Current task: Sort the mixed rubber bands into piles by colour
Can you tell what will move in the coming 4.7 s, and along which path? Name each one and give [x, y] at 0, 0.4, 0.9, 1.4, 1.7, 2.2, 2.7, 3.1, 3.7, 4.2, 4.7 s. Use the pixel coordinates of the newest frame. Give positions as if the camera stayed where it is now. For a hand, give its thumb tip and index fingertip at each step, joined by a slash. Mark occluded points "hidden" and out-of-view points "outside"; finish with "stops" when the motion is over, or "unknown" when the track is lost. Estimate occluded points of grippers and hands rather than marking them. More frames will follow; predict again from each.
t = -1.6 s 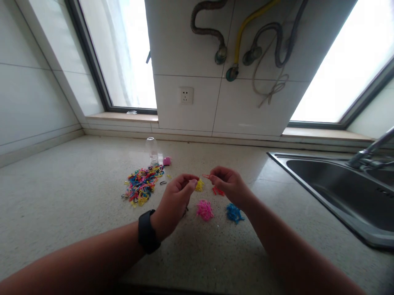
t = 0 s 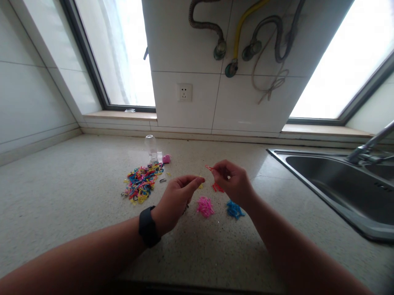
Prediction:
red rubber band: [209, 168] [210, 167] [210, 167] [211, 166] [213, 166] [218, 159] [223, 160] [219, 163] [215, 164] [215, 188] [215, 188]
pink rubber band: [204, 179] [205, 181] [210, 186] [212, 195] hidden hidden hidden hidden hidden hidden hidden
left hand: [204, 179]/[204, 184] [203, 178]/[202, 188] [209, 187]/[208, 191] [212, 196]/[211, 196] [205, 203]/[206, 204] [209, 211]/[205, 212] [211, 218]/[207, 220] [211, 221]/[207, 222] [213, 225]/[212, 226] [213, 227]/[212, 228] [214, 228]/[213, 229]
right hand: [212, 172]/[214, 174] [213, 170]/[214, 172] [213, 169]/[214, 172] [215, 169]/[215, 170] [215, 168]/[215, 170] [221, 162]/[221, 165] [223, 162]/[228, 168] [221, 166]/[221, 166] [218, 168]/[217, 168] [226, 180]/[224, 180] [227, 181]/[225, 181]

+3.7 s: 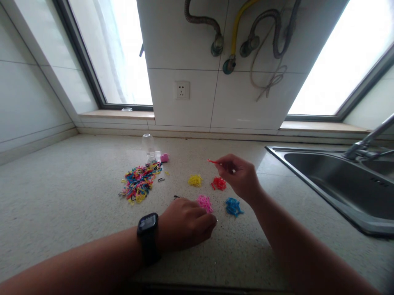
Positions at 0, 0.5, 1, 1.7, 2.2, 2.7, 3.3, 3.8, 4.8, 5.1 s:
red rubber band: [213, 162] [214, 186] [214, 186] hidden hidden hidden hidden hidden hidden hidden
yellow rubber band: [167, 172] [167, 172] [167, 172] hidden hidden [172, 171] [208, 179] stops
left hand: [212, 224]/[210, 224] [212, 226]/[211, 226] [213, 226]/[212, 227] [187, 179]/[185, 180] [166, 172]/[162, 169] [175, 171]/[173, 173] [204, 181]/[204, 189] [208, 178]/[203, 190] [208, 181]/[204, 187] [207, 184]/[203, 187]
right hand: [217, 166]/[216, 166] [224, 178]/[223, 178] [226, 179]/[223, 179] [223, 170]/[221, 170] stops

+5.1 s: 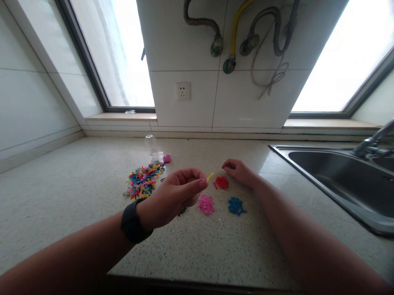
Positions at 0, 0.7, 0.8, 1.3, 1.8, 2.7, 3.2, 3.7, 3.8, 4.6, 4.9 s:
yellow rubber band: [210, 176] [196, 176] hidden hidden hidden hidden hidden hidden hidden hidden hidden
black rubber band: [163, 179] [163, 179] [163, 179] [163, 179] [163, 179] [163, 179] [162, 178] [174, 175] [181, 174] [203, 162] [203, 164]
left hand: [207, 182]/[203, 186] [195, 174]/[193, 175] [193, 176]/[192, 177] [191, 173]/[192, 174] [217, 226]/[224, 230] outside outside outside outside outside outside
right hand: [225, 169]/[222, 169] [224, 169]/[222, 170] [224, 169]/[222, 170] [222, 169]/[220, 169] [223, 168]/[221, 169] [177, 176]/[176, 176] [167, 179]/[169, 177] [180, 176]/[181, 176] [187, 175]/[188, 176] [208, 165]/[206, 170] [209, 164]/[207, 170]

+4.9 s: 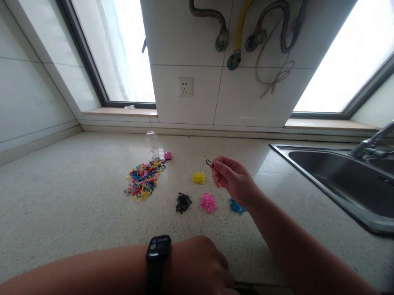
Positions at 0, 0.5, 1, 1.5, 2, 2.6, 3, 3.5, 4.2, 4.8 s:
black rubber band: [209, 163] [208, 163] [209, 165] [207, 169] [207, 170] [204, 172] [204, 173] [204, 172] [196, 183] [178, 199]
right hand: [214, 163]/[212, 168] [214, 163]/[212, 168] [213, 166]/[212, 170] [212, 167]/[212, 168] [211, 168]/[211, 169] [209, 170]/[210, 172] [208, 171]/[210, 173] [209, 170]/[209, 173] [199, 178]/[200, 182] [180, 200]/[180, 200]

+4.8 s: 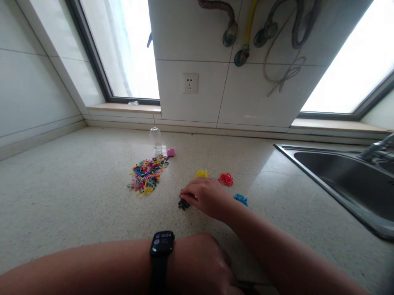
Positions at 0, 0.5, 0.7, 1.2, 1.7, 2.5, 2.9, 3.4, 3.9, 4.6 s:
black rubber band: [181, 196] [174, 200] [173, 203] [176, 198] [176, 198] hidden hidden hidden hidden hidden
left hand: outside outside outside outside outside outside [205, 196]/[202, 197] [154, 157]/[151, 155] [148, 161]/[147, 159] [153, 161]/[151, 159]
right hand: [183, 197]/[183, 197] [191, 211]/[186, 206] [182, 215]/[172, 203] [190, 214]/[188, 209] [191, 209]/[190, 210] [234, 160]/[233, 161] [234, 162]/[229, 163] stops

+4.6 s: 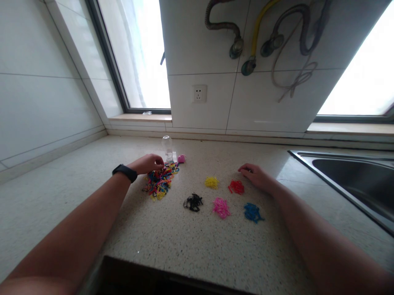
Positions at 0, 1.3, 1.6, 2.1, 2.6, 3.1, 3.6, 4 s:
pale pink rubber band: [164, 166] [222, 177] [231, 185] [234, 191] [228, 202] [222, 202] [226, 203] hidden
left hand: [164, 167]/[163, 165] [218, 172]/[214, 176] [226, 182]/[224, 186] [229, 188]/[226, 189] [227, 205]/[226, 204] [219, 206]/[221, 205] [221, 210]/[225, 206] [226, 219]/[230, 216]

